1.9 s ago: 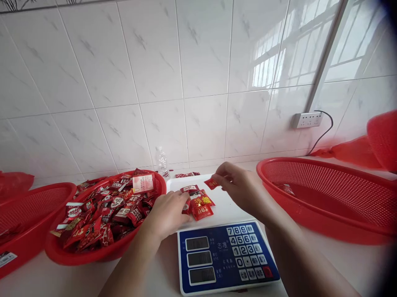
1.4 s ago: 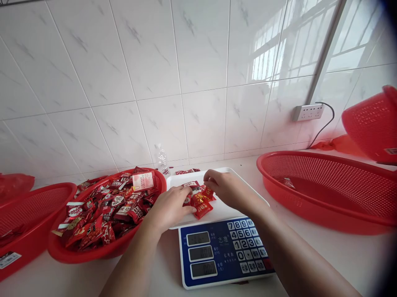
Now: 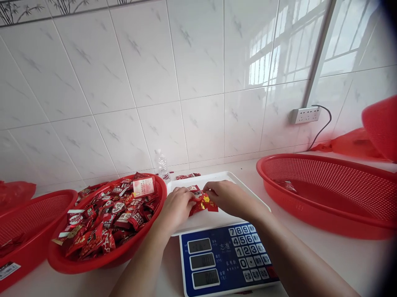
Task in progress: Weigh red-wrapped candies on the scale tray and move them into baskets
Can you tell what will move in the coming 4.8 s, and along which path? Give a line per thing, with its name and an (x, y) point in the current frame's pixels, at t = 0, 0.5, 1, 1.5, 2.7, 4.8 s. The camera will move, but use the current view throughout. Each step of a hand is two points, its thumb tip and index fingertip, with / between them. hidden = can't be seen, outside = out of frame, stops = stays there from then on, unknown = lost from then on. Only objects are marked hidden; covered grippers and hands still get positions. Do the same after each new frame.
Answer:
small red candy with gold lettering: (210, 198) (198, 186) (198, 183) (198, 202) hidden (207, 193)
left hand: (195, 199)/(197, 201) (203, 187)/(202, 193) (201, 186)/(202, 192) (179, 187)/(185, 184) (207, 209)/(201, 188) (219, 170)/(224, 173)
right hand: (211, 190)/(204, 197) (199, 186)/(203, 192) (200, 184)/(202, 189) (205, 196)/(201, 199) (209, 192)/(203, 192) (194, 200)/(193, 208)

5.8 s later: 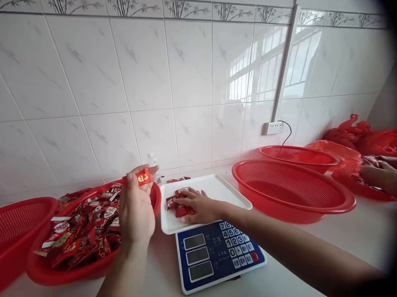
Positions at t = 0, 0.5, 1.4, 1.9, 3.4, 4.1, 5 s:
small red candy with gold lettering: (143, 177) (146, 183) (150, 186) (158, 187) (201, 221) (204, 217) (203, 218)
bunch of red and yellow candy packets: (181, 205) (184, 194) (303, 200) stops
red candy with white label: hidden hidden (184, 193) (192, 194) (271, 189) stops
large square red candy packet: hidden hidden hidden hidden hidden (165, 182) (205, 200)
left hand: (131, 172)/(151, 168) (132, 174)/(153, 172) (136, 177)/(158, 175) (147, 180)/(167, 175) (144, 230)/(156, 217) (163, 189)/(162, 184) (153, 218)/(154, 216)
right hand: (178, 219)/(172, 200) (185, 198)/(180, 195) (221, 185)/(218, 176) (198, 191)/(191, 194) (203, 228)/(195, 222) (206, 223)/(198, 217) (205, 223)/(199, 218)

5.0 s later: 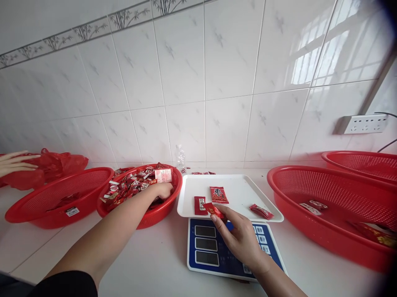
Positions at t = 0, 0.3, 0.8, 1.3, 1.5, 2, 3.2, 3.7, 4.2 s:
small red candy with gold lettering: (213, 210) (214, 210) (225, 203) (250, 193) (270, 189) (259, 190) (244, 192) (235, 196) (234, 196)
large square red candy packet: (218, 195) (218, 195) (218, 195) (220, 195) (223, 195) (231, 195) (219, 187) stops
narrow red candy: (261, 212) (261, 212) (261, 212) (253, 212) (249, 212) (240, 212) (216, 201) stops
red and white candy packet: hidden (163, 182) (187, 173) (199, 181) (204, 185) stops
left hand: (173, 199)/(174, 198) (162, 186)/(168, 183) (190, 176)/(191, 171) (226, 200)/(216, 184) (251, 209)/(245, 196) (237, 211)/(235, 215) (181, 179)/(183, 182) unknown
right hand: (214, 215)/(210, 209) (214, 213)/(210, 208) (222, 204)/(219, 203) (244, 196)/(239, 194) (267, 193)/(259, 194) (258, 193)/(250, 194) (244, 194)/(237, 194) (234, 199)/(229, 198) (235, 199)/(229, 199)

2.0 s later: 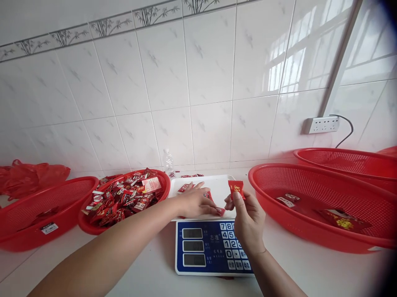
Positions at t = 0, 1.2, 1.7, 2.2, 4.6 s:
small red candy with gold lettering: (236, 189) (224, 192) (216, 196) (216, 196) (211, 199)
large square red candy packet: (208, 196) (195, 189) stops
narrow red candy: (219, 211) (196, 202) stops
left hand: (220, 211)/(219, 214) (168, 184)/(171, 187) unknown
right hand: (235, 192)/(229, 193) (223, 194)/(218, 194) (215, 199)/(212, 199) (215, 199)/(212, 200) (211, 202)/(207, 202)

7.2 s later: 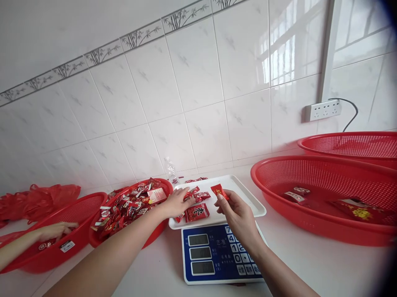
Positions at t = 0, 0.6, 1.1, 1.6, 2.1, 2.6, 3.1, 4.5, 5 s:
small red candy with gold lettering: (218, 191) (218, 192) (218, 192) (217, 194) (217, 193) (212, 198) (211, 196) (215, 197) (218, 193)
left hand: (199, 198)/(194, 187) (208, 188)/(202, 181) (205, 205)/(204, 191) (204, 192)/(205, 195) (185, 191)/(190, 187) (178, 203)/(184, 199) (203, 193)/(205, 189) (204, 195)/(203, 196) (201, 191)/(201, 185)
right hand: (218, 193)/(214, 195) (217, 194)/(213, 195) (218, 193)/(214, 195) (216, 195)/(214, 197) (215, 195)/(213, 196) (211, 201)/(208, 199) (211, 200)/(207, 197) (212, 201)/(213, 201) (217, 196)/(215, 196)

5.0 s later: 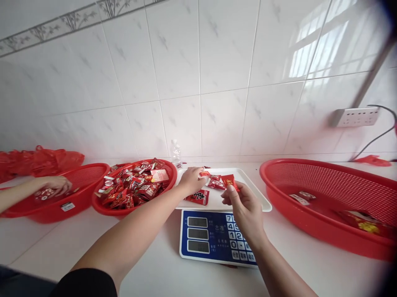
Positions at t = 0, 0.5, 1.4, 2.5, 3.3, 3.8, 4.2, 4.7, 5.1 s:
small red candy with gold lettering: (229, 181) (230, 181) (228, 183) (227, 184) (219, 190) (220, 188) (228, 182) stops
large square red candy packet: (198, 196) (198, 196) (198, 196) (198, 196) (198, 196) (198, 196) (203, 196) (200, 191) (199, 188)
dark red packet with white label: hidden hidden hidden (165, 162) (58, 174) hidden hidden hidden hidden
left hand: (205, 177)/(205, 171) (220, 185)/(218, 180) (207, 179)/(202, 177) (169, 145)/(164, 148) (60, 169)/(52, 172) (111, 162)/(110, 163) (212, 206)/(210, 184) (212, 187)/(212, 184) (197, 189)/(202, 187)
right hand: (228, 184)/(223, 184) (229, 183)/(224, 183) (229, 184)/(223, 185) (226, 186)/(222, 187) (216, 195)/(216, 193) (219, 191)/(217, 191) (228, 184)/(223, 185) (228, 185)/(222, 184) (226, 187)/(220, 187)

